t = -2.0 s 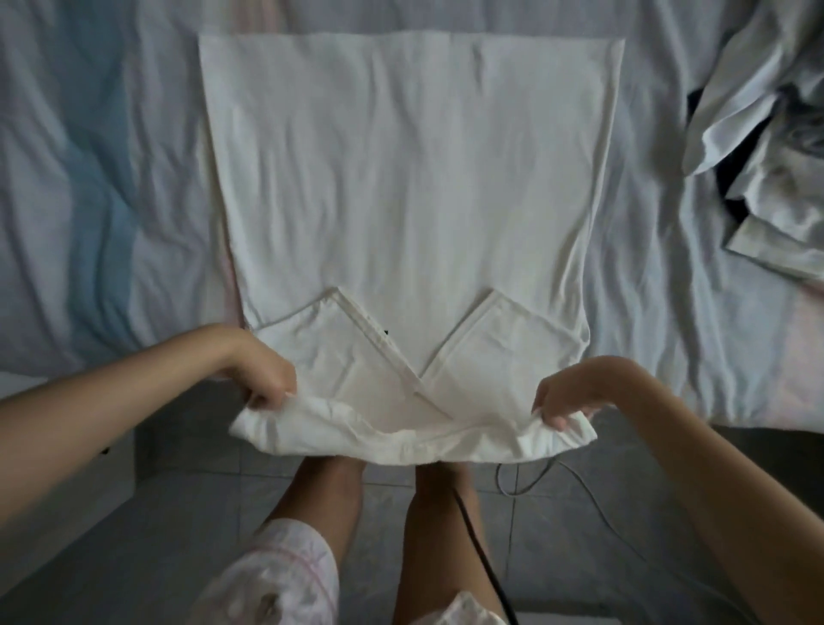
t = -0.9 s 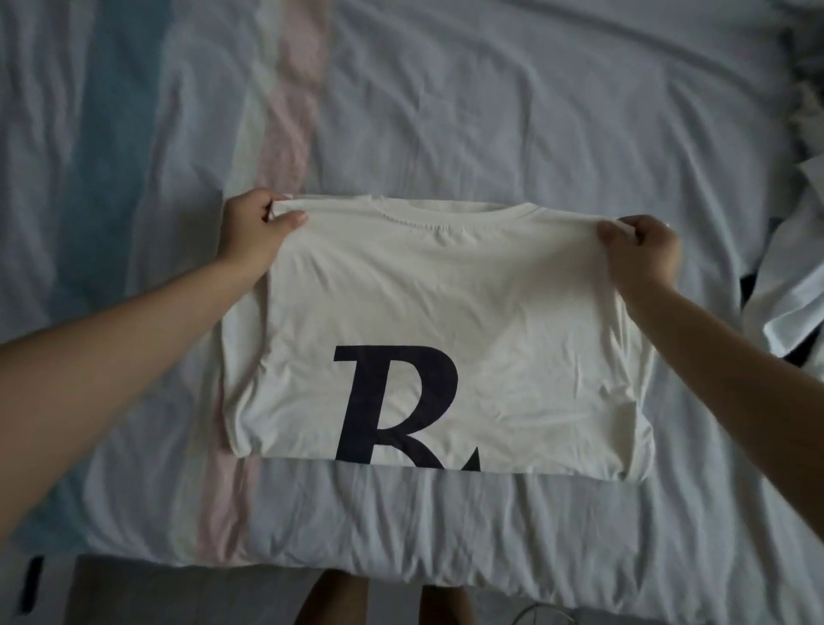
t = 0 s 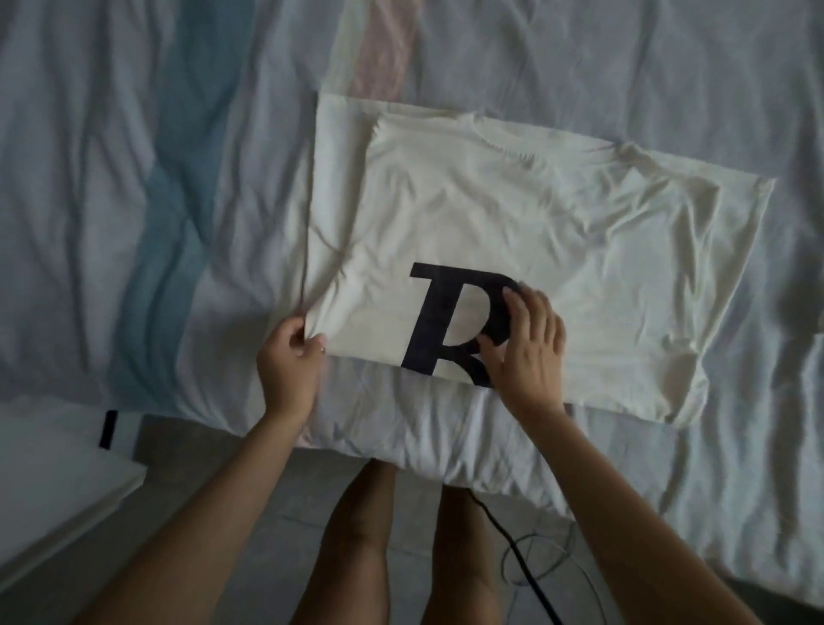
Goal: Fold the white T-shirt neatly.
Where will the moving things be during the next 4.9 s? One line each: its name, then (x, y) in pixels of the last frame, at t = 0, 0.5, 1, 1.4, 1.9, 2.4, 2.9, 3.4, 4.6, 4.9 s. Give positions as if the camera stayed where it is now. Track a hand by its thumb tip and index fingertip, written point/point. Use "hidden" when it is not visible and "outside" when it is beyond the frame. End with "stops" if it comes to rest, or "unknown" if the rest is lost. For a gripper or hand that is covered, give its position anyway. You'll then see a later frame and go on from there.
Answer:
white T-shirt with dark letter and star print: (521, 258) (512, 266) (505, 263) (505, 261) (530, 268) (543, 272) (527, 266) (495, 262) (410, 240) (408, 233)
left hand: (319, 336)/(313, 326) (297, 328)/(304, 322) (382, 361)/(365, 316) (480, 409)/(505, 351) (494, 420)/(501, 352) (514, 436)/(505, 356) (509, 430)/(506, 356) (337, 336)/(296, 324) (339, 343)/(333, 353) (294, 337)/(282, 362)
right hand: (483, 333)/(511, 290) (457, 393)/(441, 373) (586, 377)/(627, 368) (693, 408)/(697, 412) (721, 400)/(709, 403) (733, 411)/(723, 430) (703, 419)/(673, 425) (620, 325)/(633, 324) (341, 357)/(323, 324) (471, 370)/(482, 324)

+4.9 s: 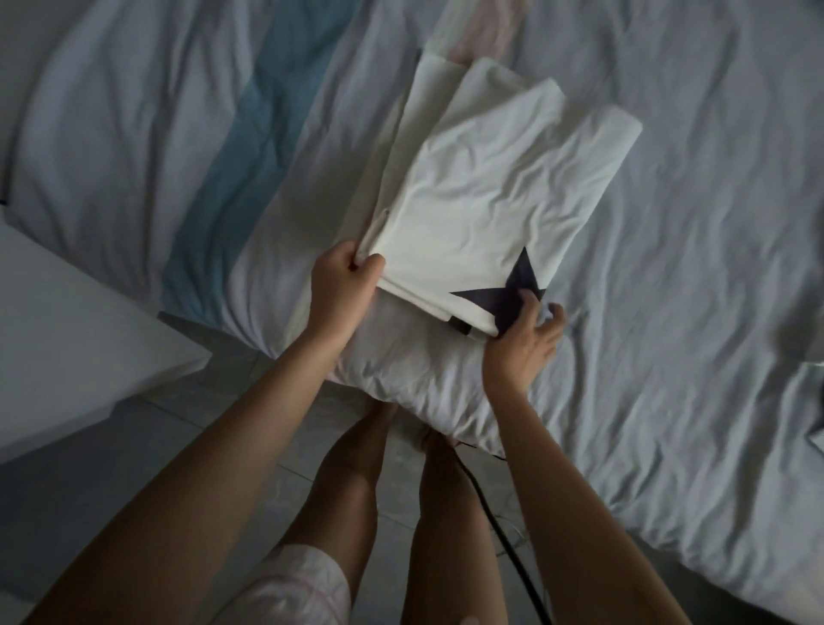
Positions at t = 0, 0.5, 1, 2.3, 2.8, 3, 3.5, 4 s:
white T-shirt with dark letter and star print: (492, 193) (618, 286) outside (473, 247) (461, 251) (457, 255) (461, 255) (470, 250)
left hand: (376, 261)/(359, 282) (393, 188)/(416, 230) outside (356, 318)/(351, 306) (343, 306)/(351, 300) (332, 308)/(342, 305) (337, 302)/(326, 300) (394, 290)/(375, 247)
right hand: (505, 335)/(525, 295) outside unknown

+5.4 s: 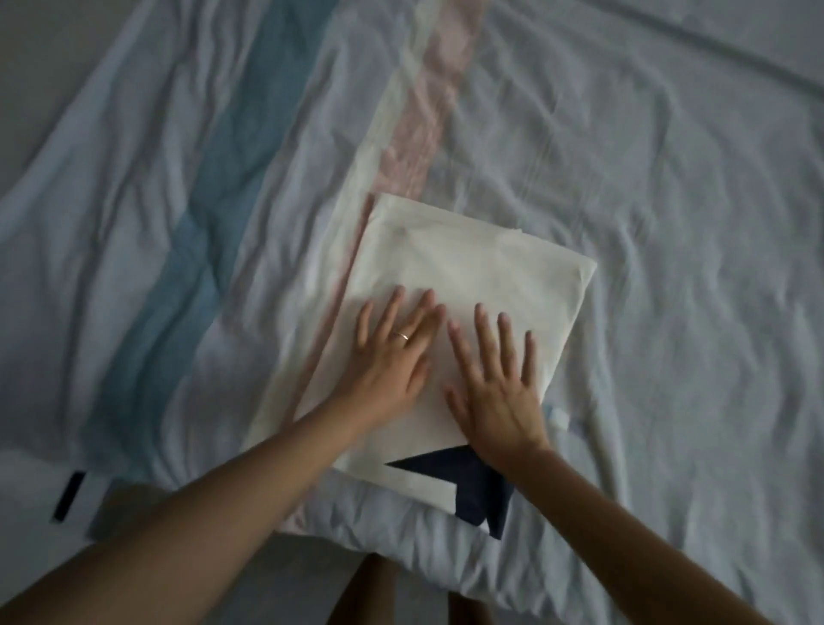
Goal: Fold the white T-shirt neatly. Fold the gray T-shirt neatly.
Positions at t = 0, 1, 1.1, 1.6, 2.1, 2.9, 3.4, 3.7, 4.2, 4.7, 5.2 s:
white T-shirt with dark letter and star print: (451, 348) (452, 150) (445, 64) (362, 161) (339, 218) (303, 210) stops
left hand: (421, 362)/(433, 311) outside outside (203, 159)/(197, 162) (169, 265)/(145, 273) (685, 469)/(640, 332) (715, 493)/(682, 339) (744, 422)/(674, 340) outside/(738, 575) unknown
right hand: (448, 381)/(461, 323) outside outside (377, 244)/(378, 239) (338, 323)/(352, 320) outside outside (818, 508)/(797, 490) outside/(730, 545) unknown

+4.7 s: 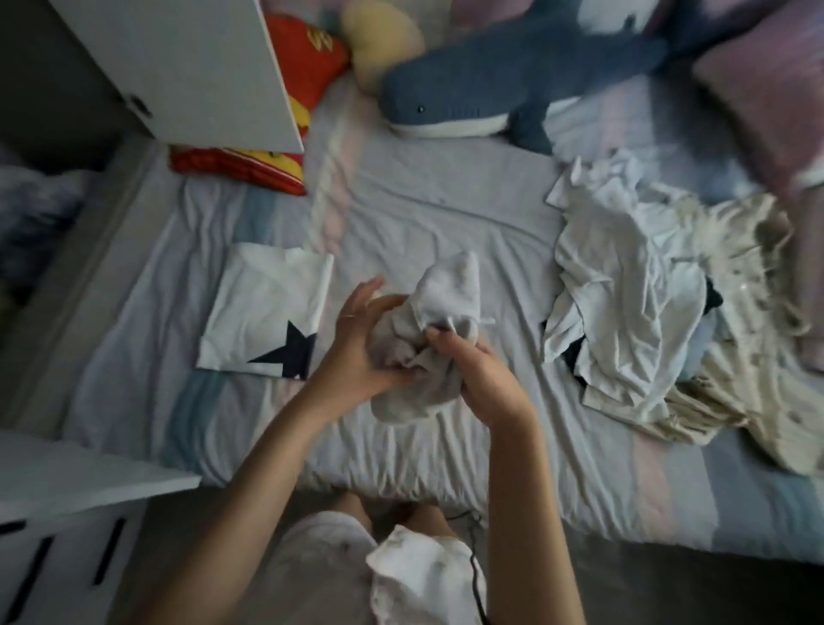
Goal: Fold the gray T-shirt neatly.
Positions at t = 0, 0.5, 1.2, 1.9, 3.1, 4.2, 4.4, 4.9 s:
gray T-shirt with yellow lettering: (427, 338) (361, 251) (382, 315) (449, 231) (383, 277) (414, 267) (409, 332) (417, 343)
left hand: (432, 374)/(410, 296) (345, 186)/(364, 156) (381, 172)/(456, 157) (333, 296)/(340, 265) (197, 124)/(218, 128) (316, 317)/(329, 311) (325, 404)/(334, 398) (373, 308)/(354, 293)
right hand: (423, 333)/(410, 324) (505, 156)/(505, 147) (471, 292)/(503, 235) (686, 44)/outside (693, 141)/(654, 171) (541, 345)/(530, 345) (504, 420)/(502, 428) (482, 324)/(487, 326)

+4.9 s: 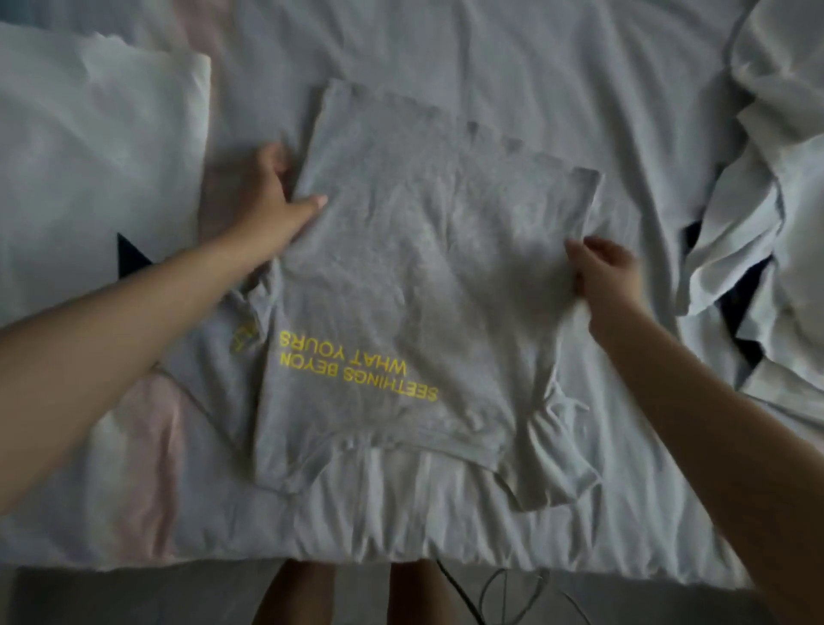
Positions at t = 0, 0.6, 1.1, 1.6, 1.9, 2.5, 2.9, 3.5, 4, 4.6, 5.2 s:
gray T-shirt with yellow lettering: (425, 290) (428, 266) (433, 266) (436, 259) (439, 253) (422, 248) (419, 280) (432, 274) (421, 276) (428, 271) (432, 253)
left hand: (323, 201)/(280, 164) (359, 101)/(349, 57) (365, 116)/(352, 61) (353, 191)/(338, 132) (414, 341)/(423, 286) (488, 416)/(504, 360) (531, 397)/(545, 371) (474, 396)/(447, 329) (464, 406)/(448, 343) (474, 374)/(479, 308) (475, 410)/(455, 300)
right hand: (565, 238)/(573, 241) (585, 174)/(636, 132) (560, 156)/(588, 111) (560, 214)/(590, 171) (430, 354)/(418, 306) (558, 393)/(565, 380) (560, 349)/(563, 364) (543, 320)/(562, 306) (555, 326)/(568, 310) (464, 413)/(477, 334) (492, 360)/(553, 294)

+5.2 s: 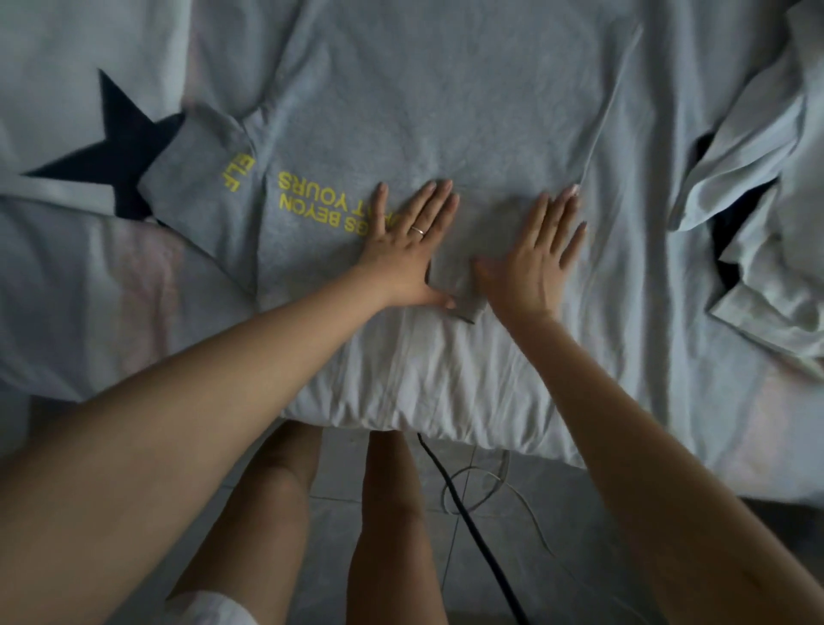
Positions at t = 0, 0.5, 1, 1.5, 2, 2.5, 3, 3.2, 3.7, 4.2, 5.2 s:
gray T-shirt with yellow lettering: (431, 135) (432, 130) (422, 119) (422, 124) (442, 120) (444, 129) (446, 124) (446, 124) (446, 122) (446, 135) (438, 123)
left hand: (456, 303)/(450, 191) (239, 201)/(189, 109) (232, 202)/(201, 179) (169, 171)/(144, 146) (273, 184)/(322, 157) (301, 148)/(319, 136) (333, 158)/(338, 146) (340, 160)/(344, 144) (341, 167)/(351, 142) (330, 252)/(353, 167) (245, 274)/(313, 254)
right hand: (479, 258)/(549, 195) (395, 263)/(405, 217) (252, 251)/(272, 189) (273, 272)/(269, 217) (365, 257)/(395, 237) (350, 242)/(363, 232) (360, 225)/(375, 229) (376, 226)/(385, 238) (385, 241)/(391, 237) (375, 246)/(387, 200) (479, 297)/(452, 263)

